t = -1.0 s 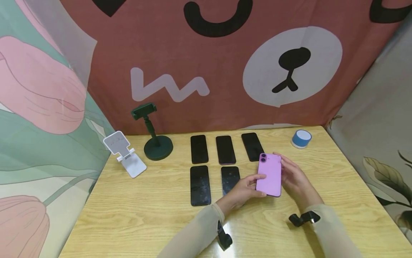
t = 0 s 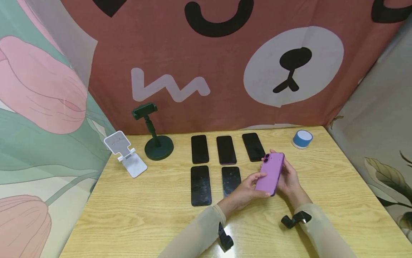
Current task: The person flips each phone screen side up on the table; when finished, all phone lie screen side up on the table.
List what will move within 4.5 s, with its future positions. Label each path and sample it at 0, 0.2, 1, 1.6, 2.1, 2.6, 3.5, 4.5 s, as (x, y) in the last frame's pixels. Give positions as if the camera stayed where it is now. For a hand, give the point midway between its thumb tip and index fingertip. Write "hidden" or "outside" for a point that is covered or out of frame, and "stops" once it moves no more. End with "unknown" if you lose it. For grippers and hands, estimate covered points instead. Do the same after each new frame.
purple smartphone: (270, 173) (268, 174) (266, 176) (267, 175) (265, 177) (265, 179) (267, 182) (267, 184)
left hand: (270, 184) (270, 183) (265, 174) (259, 173) (260, 176) (264, 179) (265, 187) (265, 187)
right hand: (278, 154) (277, 155) (276, 157) (276, 158) (274, 158) (272, 159) (273, 161) (271, 163)

